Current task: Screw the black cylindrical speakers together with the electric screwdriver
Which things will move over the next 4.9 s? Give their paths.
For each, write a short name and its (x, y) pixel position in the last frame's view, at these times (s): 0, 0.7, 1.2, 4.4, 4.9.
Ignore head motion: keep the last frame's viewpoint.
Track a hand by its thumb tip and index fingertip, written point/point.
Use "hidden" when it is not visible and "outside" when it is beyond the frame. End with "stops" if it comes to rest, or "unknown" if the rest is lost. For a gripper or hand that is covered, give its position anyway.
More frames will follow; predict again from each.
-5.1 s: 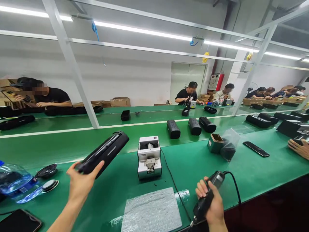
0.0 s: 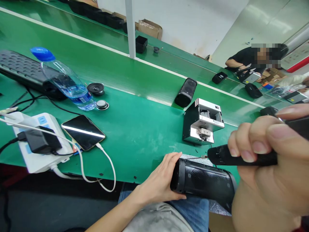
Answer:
black cylindrical speaker: (204, 182) (198, 178) (206, 182) (175, 170) (190, 177)
black electric screwdriver: (263, 150) (246, 151) outside hidden hidden
left hand: (183, 201)/(183, 153) (186, 198)/(185, 156) (182, 195)/(183, 157) (134, 153)/(115, 131) unknown
right hand: (246, 130)/(274, 121) (213, 141)/(225, 140) outside unknown

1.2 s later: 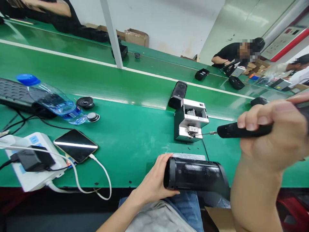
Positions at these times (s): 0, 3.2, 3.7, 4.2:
black cylindrical speaker: (196, 176) (167, 170) (182, 174) (198, 178)
black electric screwdriver: (268, 126) hidden hidden (260, 124)
left hand: (177, 193)/(174, 156) (127, 159)/(107, 140) unknown

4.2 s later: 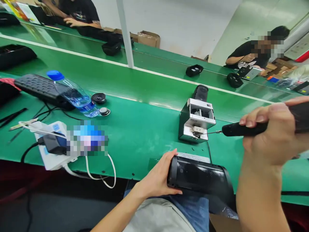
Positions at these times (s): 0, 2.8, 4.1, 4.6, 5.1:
black electric screwdriver: (270, 124) (297, 123) hidden hidden (266, 120)
left hand: (180, 197)/(176, 150) (180, 193)/(176, 151) (178, 189)/(176, 151) (183, 196)/(177, 151) (180, 195)/(176, 152)

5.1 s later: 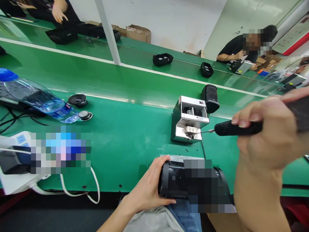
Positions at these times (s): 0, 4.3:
black electric screwdriver: (268, 122) (293, 105)
left hand: (174, 204)/(169, 157) (171, 197)/(167, 154)
right hand: (261, 107)/(283, 102) (243, 96)/(257, 97)

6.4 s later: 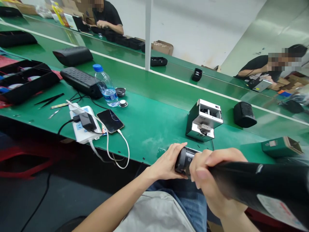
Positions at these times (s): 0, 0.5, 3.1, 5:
black cylindrical speaker: (188, 162) (204, 168) stops
black electric screwdriver: (253, 184) (301, 110) hidden hidden
left hand: (188, 179)/(187, 143) (184, 179)/(187, 143) (184, 180)/(186, 143) (185, 174)/(185, 141)
right hand: (199, 165)/(211, 166) (276, 102)/(289, 105) unknown

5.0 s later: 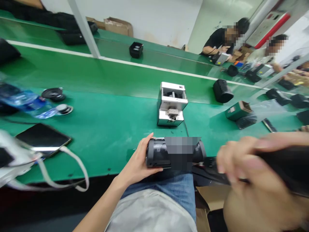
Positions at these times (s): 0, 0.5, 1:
black electric screwdriver: hidden (240, 174) outside

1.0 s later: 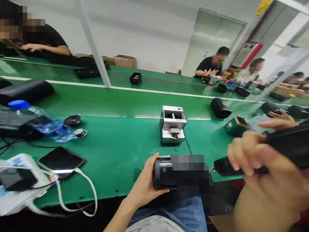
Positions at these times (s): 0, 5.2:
black cylindrical speaker: (181, 172) (150, 104)
black electric screwdriver: (268, 153) (212, 159)
right hand: (238, 140)/(252, 127) (209, 156)/(206, 156)

